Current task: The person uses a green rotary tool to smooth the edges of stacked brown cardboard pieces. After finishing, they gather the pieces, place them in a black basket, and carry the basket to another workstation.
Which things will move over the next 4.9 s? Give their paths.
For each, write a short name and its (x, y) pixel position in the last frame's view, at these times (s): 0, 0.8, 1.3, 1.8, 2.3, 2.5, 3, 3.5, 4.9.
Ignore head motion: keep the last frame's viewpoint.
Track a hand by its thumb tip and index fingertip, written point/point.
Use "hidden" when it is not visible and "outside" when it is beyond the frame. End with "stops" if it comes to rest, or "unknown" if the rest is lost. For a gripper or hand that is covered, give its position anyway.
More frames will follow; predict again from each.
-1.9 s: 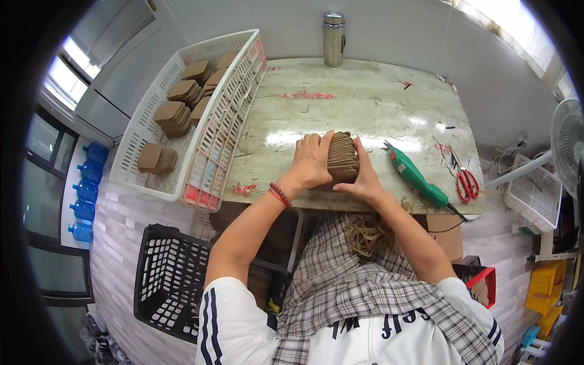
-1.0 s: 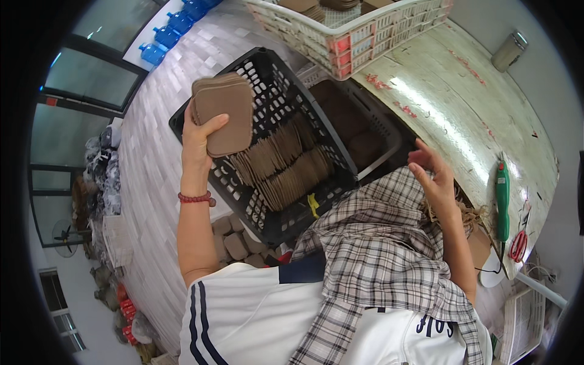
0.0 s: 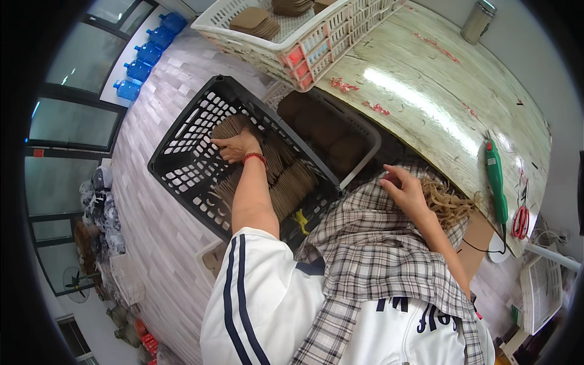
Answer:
stack of brown cardboard pieces: (232, 132) (242, 130) stops
black plastic basket: (245, 166) (245, 166) (245, 166) (245, 166) (245, 166) (245, 166) (245, 171) (240, 173) (521, 146)
bundle of brown trimming scraps: (447, 202) (447, 202) (454, 216) (464, 221) (457, 244) hidden hidden hidden (491, 328)
left hand: (244, 130)/(210, 143) (253, 122)/(220, 139) (232, 123)/(206, 123) (260, 122)/(244, 109) (200, 157)/(186, 148) (181, 195)/(158, 202) (221, 214)/(212, 205) (208, 221)/(197, 197) outside
right hand: (382, 183)/(386, 167) (365, 200)/(364, 179) (422, 220)/(438, 194) (449, 217)/(456, 211) (449, 244)/(461, 241) (466, 247)/(470, 240) (328, 178)/(337, 158) (316, 169)/(321, 165) (568, 239)/(565, 240)

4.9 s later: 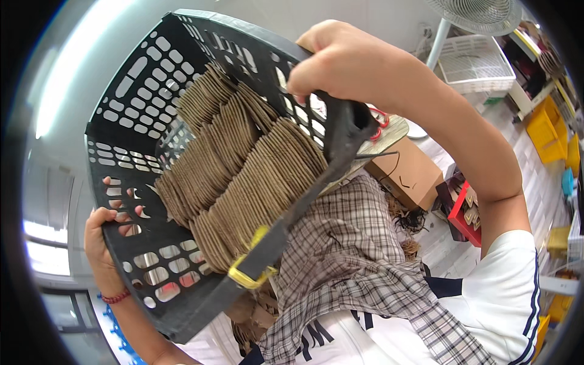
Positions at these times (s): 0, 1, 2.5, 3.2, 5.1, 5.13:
black plastic basket: (219, 169) (202, 90) (410, 4) hidden hidden hidden
left hand: (110, 213)/(111, 178) (126, 160)/(134, 146) (313, 27)/(330, 15) (461, 10)/(461, 5) unknown
right hand: (299, 90)/(314, 87) (274, 73)/(276, 76) (505, 115)/(506, 127) unknown

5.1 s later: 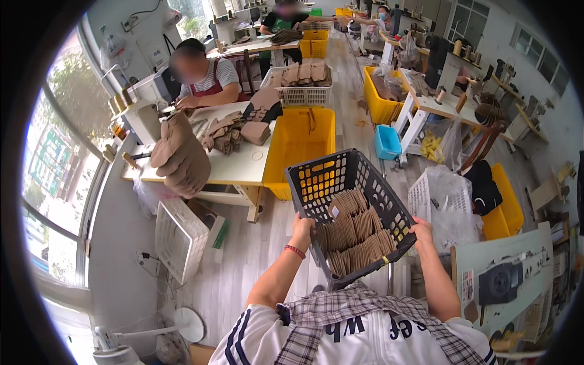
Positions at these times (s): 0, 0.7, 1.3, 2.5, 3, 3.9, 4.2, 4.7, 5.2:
black plastic basket: (350, 217) (344, 142) (320, 112) (297, 46) (242, 43) hidden hidden hidden hidden
left hand: (313, 224)/(309, 210) (321, 159)/(313, 151) (306, 129)/(295, 127) (262, 40)/(264, 42) (257, 96)/(250, 100) (361, 329)/(358, 332) outside (393, 356)/(392, 352) outside
right hand: (410, 231)/(408, 217) (390, 138)/(386, 132) (354, 103)/(349, 100) (313, 22)/(307, 23) (270, 15)/(272, 17) (284, 153)/(282, 154) (286, 196)/(288, 197) (229, 307)/(230, 306) (222, 342)/(224, 339)

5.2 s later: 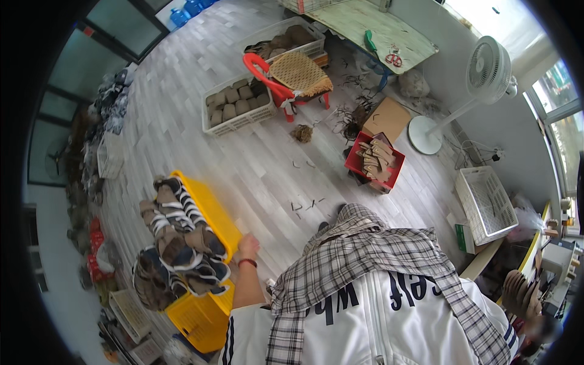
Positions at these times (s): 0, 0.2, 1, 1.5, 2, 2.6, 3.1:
red chair with woven seat: (288, 80) (288, 80) (288, 80) (284, 84) (283, 82) (294, 57) hidden
left hand: (249, 237)/(250, 234) (237, 181)/(237, 178) (253, 86)/(245, 94) (254, 92)/(253, 93) (251, 93)/(242, 101) (284, 51)/(282, 52) (269, 52)/(265, 54)
right hand: (423, 237)/(422, 237) (414, 213)/(413, 215) (395, 148)/(396, 153) (396, 100)/(397, 105) (391, 75)/(391, 78) (348, 52)/(349, 50) (339, 62)/(341, 57)

